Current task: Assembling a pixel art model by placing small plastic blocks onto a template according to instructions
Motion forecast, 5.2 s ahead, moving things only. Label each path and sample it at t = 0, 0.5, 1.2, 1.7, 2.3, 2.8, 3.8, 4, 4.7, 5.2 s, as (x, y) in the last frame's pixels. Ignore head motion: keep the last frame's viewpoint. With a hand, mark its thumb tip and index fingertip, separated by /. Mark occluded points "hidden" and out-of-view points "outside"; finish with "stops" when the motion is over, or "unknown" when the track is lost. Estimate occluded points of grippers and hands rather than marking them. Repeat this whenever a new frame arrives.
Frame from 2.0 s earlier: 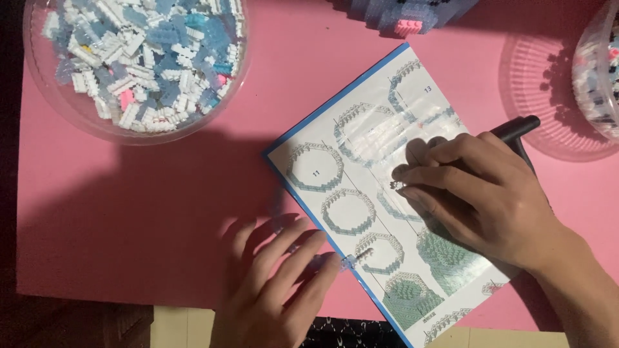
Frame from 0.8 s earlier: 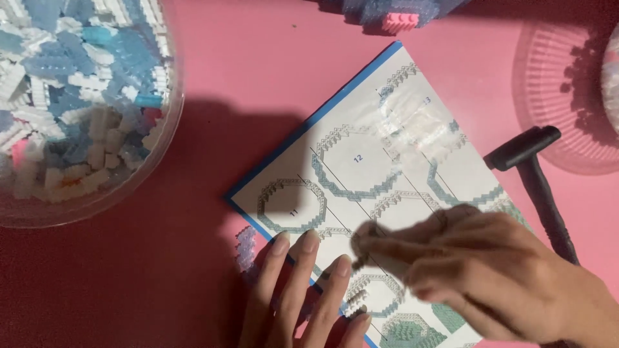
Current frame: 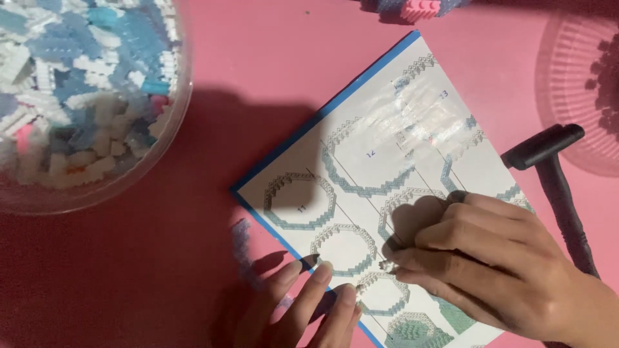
curved strip of blue and white blocks: (287, 302) (283, 300) (285, 302) (285, 301) (286, 304) (286, 305) (312, 340) (314, 340) (315, 340) (315, 330)
small white block: (387, 266) (377, 275) (357, 297) (357, 295) (357, 295) (357, 297) (363, 313) (364, 308) stops
left hand: (362, 303)/(352, 293) (362, 295)/(354, 292) (353, 304)/(349, 291) (352, 301)/(351, 294) (354, 305)/(349, 291) (354, 302)/(350, 294) (355, 338)/(352, 318) (358, 329)/(354, 319) (356, 333)/(354, 320) (352, 321)/(354, 313)
right hand: (395, 275)/(392, 255) (400, 280)/(386, 262) (371, 294)/(359, 284) (376, 289)/(358, 282) (371, 277)/(357, 279) (380, 292)/(359, 284) (385, 315)/(361, 301) (382, 307)/(360, 299) (384, 311)/(368, 298) (381, 311)/(370, 296)

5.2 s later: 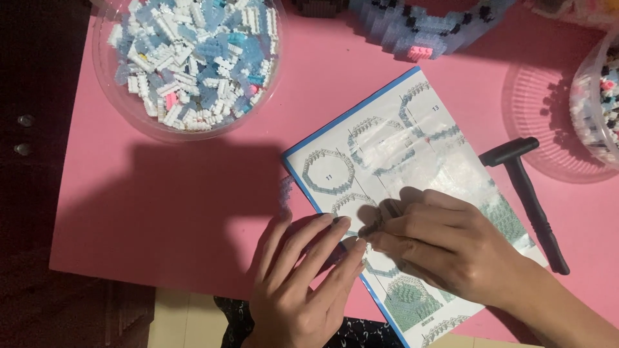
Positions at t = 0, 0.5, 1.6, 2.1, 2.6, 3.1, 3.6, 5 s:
curved strip of blue and white blocks: (331, 255) (329, 259) (327, 255) (331, 254) (309, 250) (296, 241) (303, 236) (384, 156)
small white block: (368, 246) (366, 247) (363, 244) (365, 251) (366, 257) (368, 264) hidden hidden
left hand: (359, 251)/(361, 246) (362, 252)/(356, 247) (362, 249)/(357, 241) (351, 239)/(364, 240) (353, 242)/(361, 246) (357, 266)/(353, 262) (345, 280)/(344, 271) (359, 185)/(392, 143)
right hand: (381, 251)/(374, 238) (379, 250)/(373, 238) (377, 248)/(366, 237) (374, 243)/(375, 236) (370, 248)/(376, 240) (383, 270)/(376, 254) (413, 232)/(411, 216) (359, 248)/(350, 217)

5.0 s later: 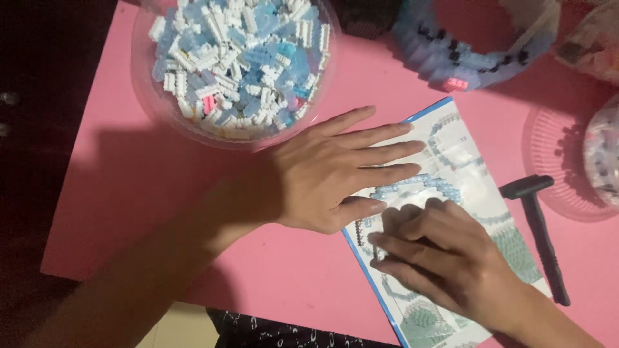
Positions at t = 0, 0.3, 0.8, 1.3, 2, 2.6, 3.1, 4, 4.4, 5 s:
curved strip of blue and white blocks: (414, 180) (405, 190) (401, 193) (401, 195) (399, 194) (402, 193) (377, 271) (364, 287) (374, 286) (373, 284)
left hand: (385, 206)/(421, 167) (388, 207)/(424, 179) (386, 209)/(420, 183) (386, 210)/(420, 183) (386, 199)/(416, 185) (387, 211)/(418, 183) (373, 258)/(387, 233) (377, 305)/(350, 241) (349, 269)/(342, 227) (354, 266)/(344, 234)
right hand: (381, 269)/(374, 237) (379, 268)/(377, 235) (375, 265)/(371, 239) (376, 264)/(372, 240) (361, 252)/(375, 246) (355, 251)/(363, 236) (429, 279)/(420, 273) (399, 286)/(426, 258) (402, 281)/(412, 254) (404, 285)/(407, 257)

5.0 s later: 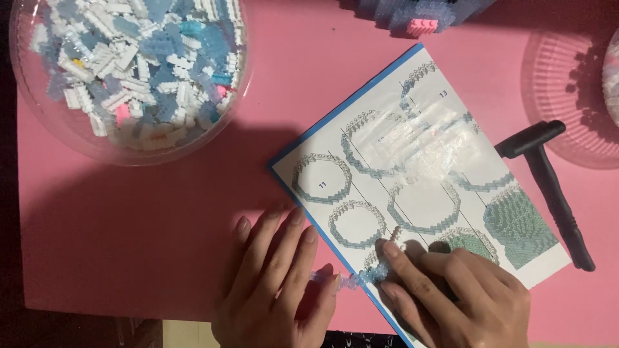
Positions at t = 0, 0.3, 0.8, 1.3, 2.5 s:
left hand: (328, 263)/(312, 231) (329, 267)/(310, 234) (325, 261)/(310, 234) (327, 264)/(310, 235) (318, 265)/(323, 220)
right hand: (388, 276)/(387, 245) (414, 296)/(402, 272) (419, 269)/(410, 245) (406, 233)/(404, 231) (393, 255)/(375, 241)

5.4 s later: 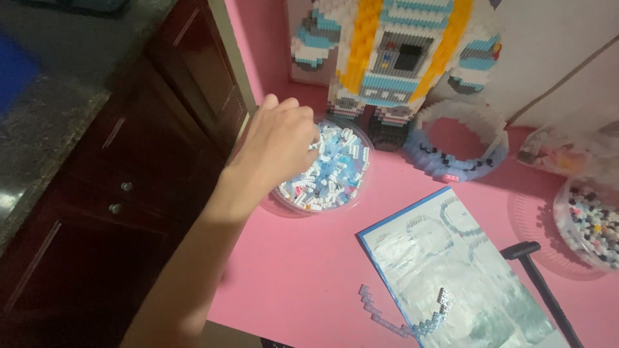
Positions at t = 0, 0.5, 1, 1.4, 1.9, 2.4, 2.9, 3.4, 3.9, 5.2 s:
curved strip of blue and white blocks: (406, 331) (406, 331) (406, 331) (406, 331) (406, 331) (406, 331) (406, 331) (397, 342) (395, 340) (393, 341)
small white block: hidden (318, 147) (311, 278) (311, 281) (317, 284) (402, 284) (417, 276) (419, 277) (424, 274) (424, 279)
small white block: hidden hidden hidden hidden (351, 150) (498, 316) hidden hidden hidden hidden
left hand: (314, 149)/(302, 152) (319, 138)/(312, 144) (313, 278)/(311, 279) (314, 272)/(309, 279) (321, 276)/(311, 283) (406, 286)/(394, 289) (427, 284)/(396, 290) (404, 272)/(410, 273) (408, 258)/(423, 267) (406, 269)/(421, 268)

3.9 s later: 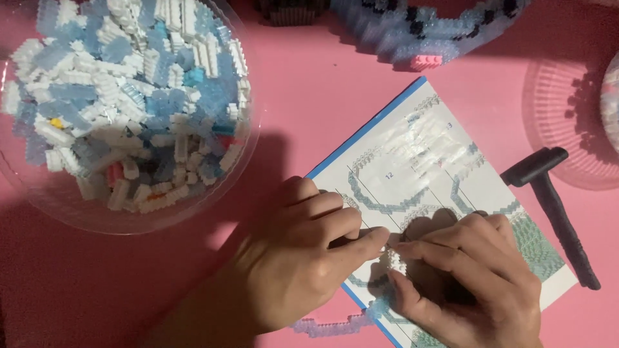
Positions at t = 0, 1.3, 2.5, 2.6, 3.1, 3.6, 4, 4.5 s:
curved strip of blue and white blocks: (354, 324) (352, 319) (351, 337) (349, 337) (343, 328) (349, 312) (349, 310) (350, 302)
small black hammer: (555, 213) (555, 213) (555, 213) (555, 213) (555, 213) (555, 213) (567, 205) (468, 289)
left hand: (360, 222)/(382, 236) (360, 234)/(381, 233) (366, 245)/(381, 240) (373, 244)/(379, 241) (374, 246)/(374, 256) (381, 244)/(361, 259) (382, 246)/(368, 255) (373, 241)/(380, 245)
right hand: (384, 271)/(402, 255) (375, 265)/(398, 248) (388, 249)/(392, 259) (389, 250)/(392, 250) (389, 253)/(397, 316) (532, 270)/(536, 254) (600, 259)/(602, 265) (504, 347)/(489, 343)

